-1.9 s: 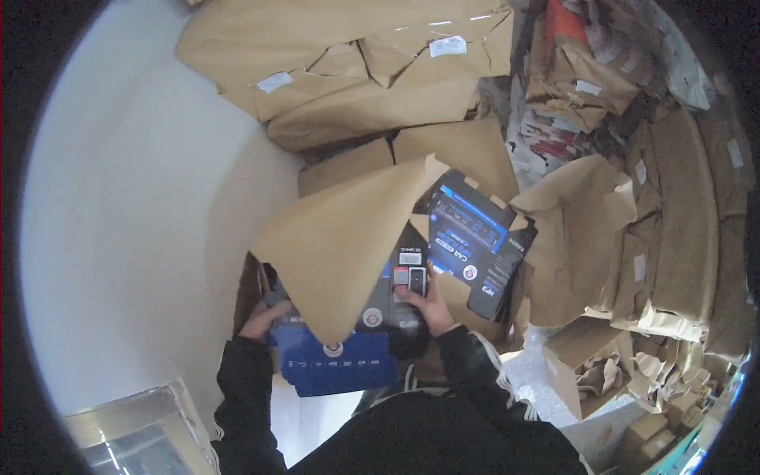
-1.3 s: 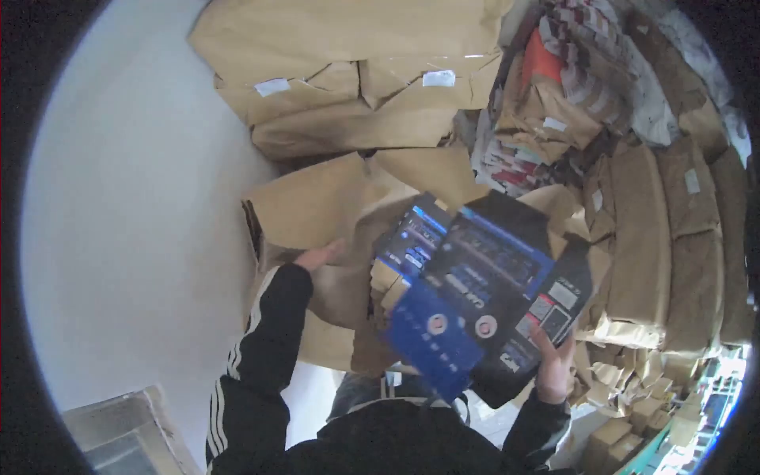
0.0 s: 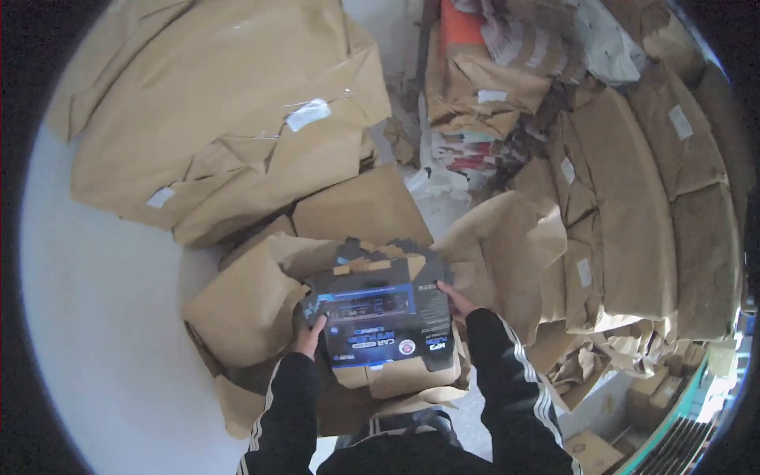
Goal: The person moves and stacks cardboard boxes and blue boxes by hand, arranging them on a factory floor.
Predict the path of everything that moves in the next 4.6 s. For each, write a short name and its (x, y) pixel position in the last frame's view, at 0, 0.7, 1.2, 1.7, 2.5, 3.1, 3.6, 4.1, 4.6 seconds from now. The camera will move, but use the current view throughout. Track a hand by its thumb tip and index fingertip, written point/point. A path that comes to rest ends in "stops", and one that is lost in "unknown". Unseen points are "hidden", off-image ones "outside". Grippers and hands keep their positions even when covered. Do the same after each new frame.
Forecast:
stack of flattened blue boxes: (382, 321) (288, 351) (280, 291) (528, 458) outside outside outside outside outside
left hand: (323, 316)/(320, 320) (244, 361)/(238, 364) (194, 325)/(175, 321) (624, 412)/(626, 380) outside unknown
right hand: (436, 283)/(428, 291) (341, 374)/(352, 321) outside unknown

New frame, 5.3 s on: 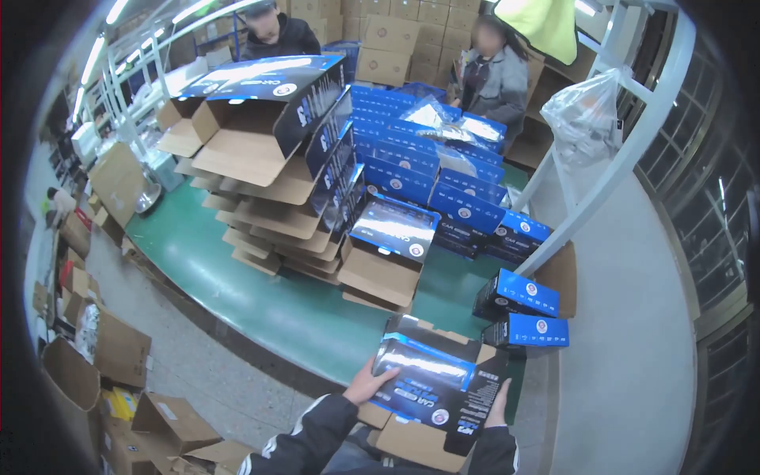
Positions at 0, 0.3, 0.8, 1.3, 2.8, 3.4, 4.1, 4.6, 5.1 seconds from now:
empty blue product box: hidden hidden (451, 446) hidden (99, 313) (327, 202) (367, 189) (365, 206) (356, 199)
left hand: (397, 368)/(385, 360) (405, 370)/(386, 346) (416, 397)/(416, 375) (328, 435)/(285, 358) (210, 329)/(206, 330) (276, 326)/(280, 329) (286, 307)/(292, 314) (307, 307)/(313, 314) (316, 312)/(322, 317)
right hand: (509, 379)/(480, 377) (490, 370)/(492, 369) (509, 363)/(529, 369) (538, 452)/(502, 365) (251, 384)/(291, 298) (431, 210)/(427, 217) (422, 232)/(413, 237) (411, 238)/(406, 242) (397, 227)/(400, 234)

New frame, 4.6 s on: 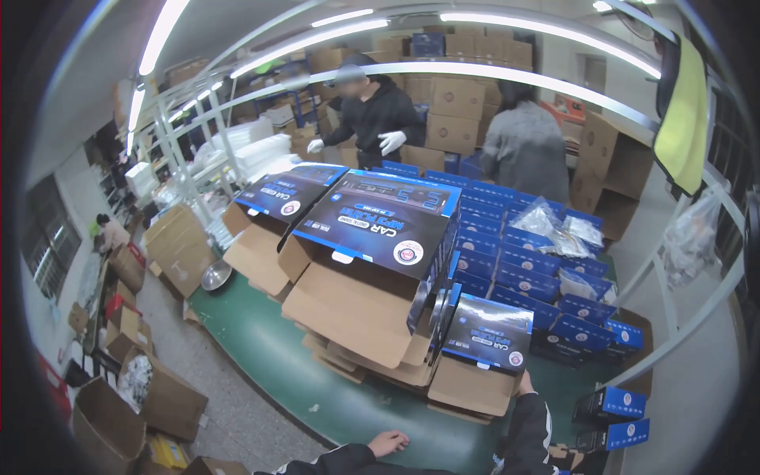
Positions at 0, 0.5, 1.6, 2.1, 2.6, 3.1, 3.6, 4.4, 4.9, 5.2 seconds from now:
empty blue product box: (483, 347) (470, 335) (469, 340) (469, 340) (469, 340) (469, 340) (469, 340) (469, 340) hidden hidden
empty blue product box: hidden hidden outside (455, 458) (434, 459) (473, 470) (486, 327) (472, 325) stops
empty blue product box: hidden hidden hidden hidden hidden hidden hidden (522, 444) (514, 458) (465, 448)
left hand: (404, 436)/(409, 441) (411, 434)/(415, 438) outside (417, 449)/(407, 397) (384, 443)/(392, 426) (433, 460)/(442, 467) (405, 421)/(409, 420) (506, 443)/(508, 444) outside/(484, 460) (409, 450)/(392, 421)
right hand: (516, 360)/(509, 363) (502, 348)/(501, 350) outside outside/(530, 470) outside/(490, 465) outside/(552, 438) (534, 333)/(538, 324) outside/(508, 456) (571, 440)/(577, 424) (508, 452)/(509, 420)

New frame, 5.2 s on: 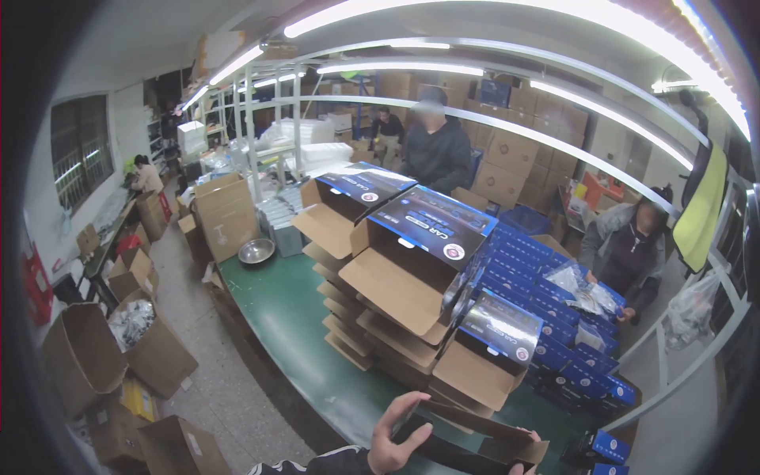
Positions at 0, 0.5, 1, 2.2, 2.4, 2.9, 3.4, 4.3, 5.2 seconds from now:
empty blue product box: (475, 442) (453, 440) (431, 437) (501, 328) stops
empty blue product box: hidden hidden hidden hidden hidden (542, 464) (491, 451) (460, 427) (436, 430)
left hand: (433, 428)/(426, 398) (402, 437)/(420, 437) (399, 431)/(412, 428) (406, 412)/(413, 410) (433, 428)/(441, 426) (491, 460)/(509, 460) (443, 438)/(455, 419) (416, 418)/(405, 386) (398, 433)/(407, 437)
right hand: (512, 452)/(514, 428) (491, 463)/(504, 430) (446, 444)/(484, 422) (506, 459)/(538, 465) (505, 463)/(526, 464) outside/(560, 474) (557, 464)/(571, 452) (495, 435)/(525, 420) (456, 450)/(493, 428)

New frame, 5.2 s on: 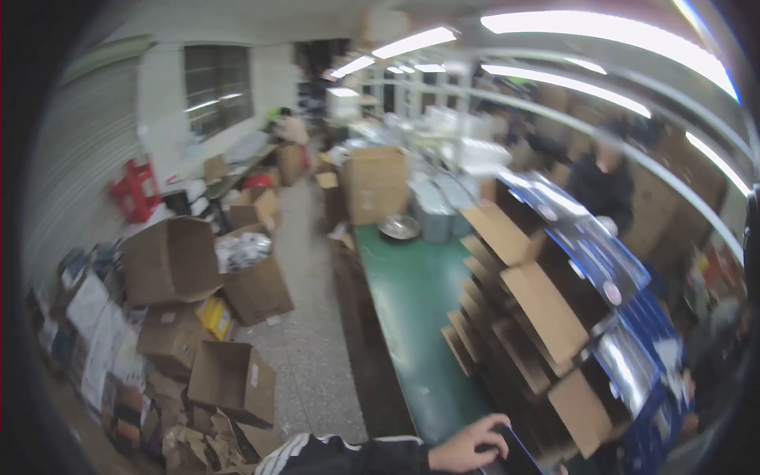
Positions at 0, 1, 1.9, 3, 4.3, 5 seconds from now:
empty blue product box: (517, 457) (631, 356) stops
empty blue product box: hidden hidden outside outside (691, 406) (656, 348)
left hand: (493, 449)/(500, 455) (499, 456)/(501, 459) outside outside/(577, 471) (531, 426)/(537, 428) (560, 326)/(556, 344)
right hand: outside/(566, 473) outside unknown

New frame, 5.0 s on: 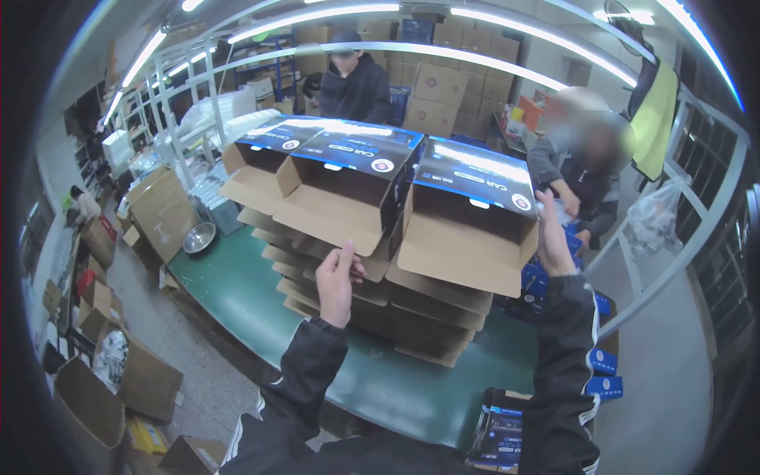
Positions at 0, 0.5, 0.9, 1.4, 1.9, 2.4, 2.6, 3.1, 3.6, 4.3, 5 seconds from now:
empty blue product box: (471, 208) (477, 206) (459, 204) (409, 202) (433, 199) stops
filled blue product box: hidden hidden hidden (550, 306) (559, 315) (509, 354) (503, 363) (505, 377) (473, 369) (467, 379) (479, 362)
clear plastic accessory bag: hidden hidden hidden hidden (573, 265) (576, 266) (570, 262) (497, 355) (466, 369) (449, 379) hidden
left hand: (348, 246)/(358, 264) (346, 369)/(361, 382) (387, 400)/(395, 407) (401, 405)/(408, 408) (433, 392)/(435, 394) (477, 356)/(481, 350) (471, 347)/(475, 336) (510, 356)/(501, 346) (480, 390)/(484, 388) (473, 404)/(475, 403) (459, 359)/(446, 345)
right hand: (544, 196)/(532, 198) (455, 311)/(455, 307) (462, 309)/(456, 310) (460, 297)/(466, 299) (570, 314)/(572, 314) (575, 271)/(593, 261) (579, 266)/(578, 262) (534, 369)/(541, 341) (497, 365)/(481, 358) (460, 380)/(458, 377) (500, 373)/(513, 354)

